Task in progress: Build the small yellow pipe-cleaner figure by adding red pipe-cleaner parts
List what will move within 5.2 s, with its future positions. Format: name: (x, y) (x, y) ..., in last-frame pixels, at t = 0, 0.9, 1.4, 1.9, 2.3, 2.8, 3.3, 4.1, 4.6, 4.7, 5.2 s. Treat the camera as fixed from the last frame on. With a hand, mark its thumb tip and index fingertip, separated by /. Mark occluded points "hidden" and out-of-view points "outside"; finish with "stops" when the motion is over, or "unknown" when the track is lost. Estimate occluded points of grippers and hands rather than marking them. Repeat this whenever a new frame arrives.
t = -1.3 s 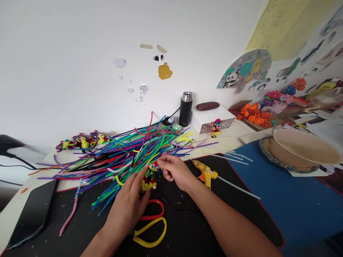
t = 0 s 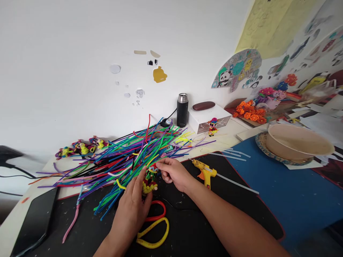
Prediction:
small yellow pipe-cleaner figure: (150, 181) (149, 182) (146, 184) (141, 187) stops
left hand: (148, 188)/(147, 167) (146, 190)/(147, 169) (140, 192)/(146, 171) (136, 194)/(145, 173) (152, 171)/(155, 165) (156, 165)/(155, 166) (155, 166)/(152, 166) (154, 166)/(152, 168) (152, 163)/(151, 166) stops

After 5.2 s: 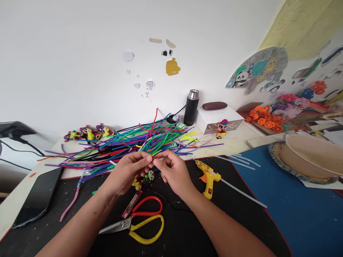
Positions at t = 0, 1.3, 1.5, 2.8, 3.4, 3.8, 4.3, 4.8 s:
left hand: (154, 157)/(152, 162) (155, 161)/(151, 168) (155, 161)/(151, 169) (154, 164)/(153, 169) (154, 162)/(152, 168) (155, 163)/(153, 167) (155, 164)/(153, 170) (154, 160)/(152, 164)

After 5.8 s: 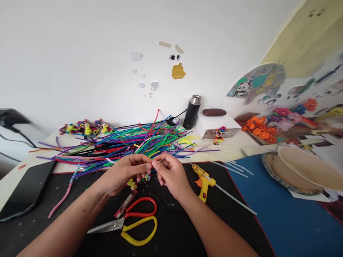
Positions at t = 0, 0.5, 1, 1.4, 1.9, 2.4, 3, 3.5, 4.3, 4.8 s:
small red pipe-cleaner piece: (152, 165) (148, 162) (182, 185) (204, 187) (209, 197) (188, 191) (144, 144) (148, 148) stops
yellow hot glue gun: (204, 178) (204, 178) (204, 178) (205, 180) (212, 182) (191, 170) (177, 154) (178, 158) stops
left hand: (154, 166)/(152, 168) (150, 161)/(148, 165) (183, 182)/(181, 185) (213, 191)/(205, 196) (219, 196)/(212, 204) (191, 189)/(186, 197) (145, 143)/(144, 148) (150, 148)/(148, 153) stops
right hand: (154, 160)/(155, 163) (171, 167)/(169, 174) (214, 186)/(209, 191) (212, 182)/(205, 189) (212, 181)/(212, 198) (189, 167)/(183, 179) (180, 151)/(168, 163) (175, 156)/(168, 173) (173, 158)/(168, 177) (173, 157)/(169, 178)

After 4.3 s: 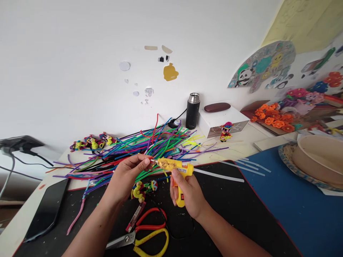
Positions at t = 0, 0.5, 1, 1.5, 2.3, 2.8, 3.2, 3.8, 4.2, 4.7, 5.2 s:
small red pipe-cleaner piece: (149, 161) (149, 160) (150, 160) (149, 160) (149, 159) (150, 159) (149, 158) (100, 143) (122, 151) (147, 165) (151, 170)
yellow hot glue gun: (178, 168) (179, 169) (180, 168) (179, 169) (179, 169) (179, 169) (179, 169) (177, 170) (192, 176) (211, 190) (210, 198)
left hand: (151, 159)/(151, 164) (152, 160)/(151, 164) (151, 159)/(151, 164) (150, 160)/(151, 162) (150, 159)/(150, 163) (151, 159)/(150, 163) (149, 158)/(149, 161) (102, 142)/(101, 145) (118, 151)/(119, 151) (145, 166)/(148, 168) (152, 170)/(153, 171)
right hand: (174, 168)/(172, 187) (173, 168)/(173, 189) (174, 167)/(175, 189) (173, 167)/(176, 192) (172, 168)/(176, 196) (173, 167)/(176, 192) (173, 168)/(175, 192) (176, 167)/(167, 182) (192, 171)/(182, 184) (208, 183)/(202, 198) (207, 210)/(214, 241)

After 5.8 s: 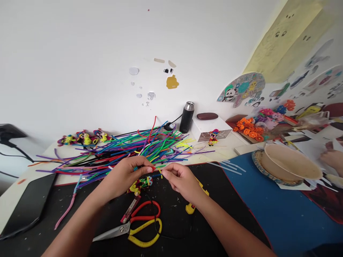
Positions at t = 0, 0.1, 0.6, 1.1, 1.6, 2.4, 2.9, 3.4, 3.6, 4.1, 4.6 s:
small yellow pipe-cleaner figure: (140, 186) (140, 186) (140, 186) (140, 186) (140, 186) (141, 185) (146, 181) (142, 177) (139, 174) (141, 175) (142, 177)
small red pipe-cleaner piece: (153, 168) (153, 169) (155, 173) (154, 176) (154, 178) (157, 176) (157, 176) (155, 169) (154, 164) (154, 161) (153, 166)
left hand: (154, 167)/(153, 173) (154, 168)/(152, 174) (154, 171)/(153, 178) (153, 173)/(153, 180) (153, 174)/(152, 181) (145, 182)/(145, 174) (144, 184)/(147, 179) (147, 176)/(145, 171) (146, 173)/(145, 167) (148, 176)/(146, 167) (147, 178)/(146, 164)
right hand: (162, 170)/(164, 175) (160, 169)/(162, 172) (156, 171)/(159, 175) (155, 175)/(157, 179) (153, 180)/(158, 182) (158, 176)/(162, 180) (157, 177)/(161, 181) (155, 170)/(159, 174) (154, 165)/(157, 170) (154, 162)/(157, 166) (154, 166)/(156, 171)

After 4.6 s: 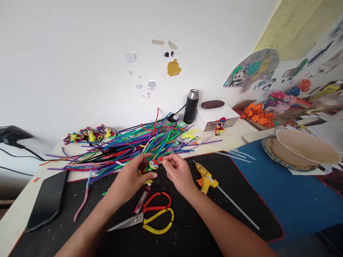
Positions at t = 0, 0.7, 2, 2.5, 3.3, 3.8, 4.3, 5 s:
small red pipe-cleaner piece: (161, 159) (159, 163) (159, 163) (160, 165) stops
left hand: (156, 171)/(153, 157) (157, 174)/(158, 158) (158, 173)/(160, 162) stops
right hand: (162, 159)/(164, 164) (162, 162)/(163, 165) (163, 160)/(162, 164) (161, 162)/(162, 165) (161, 164)/(162, 165) stops

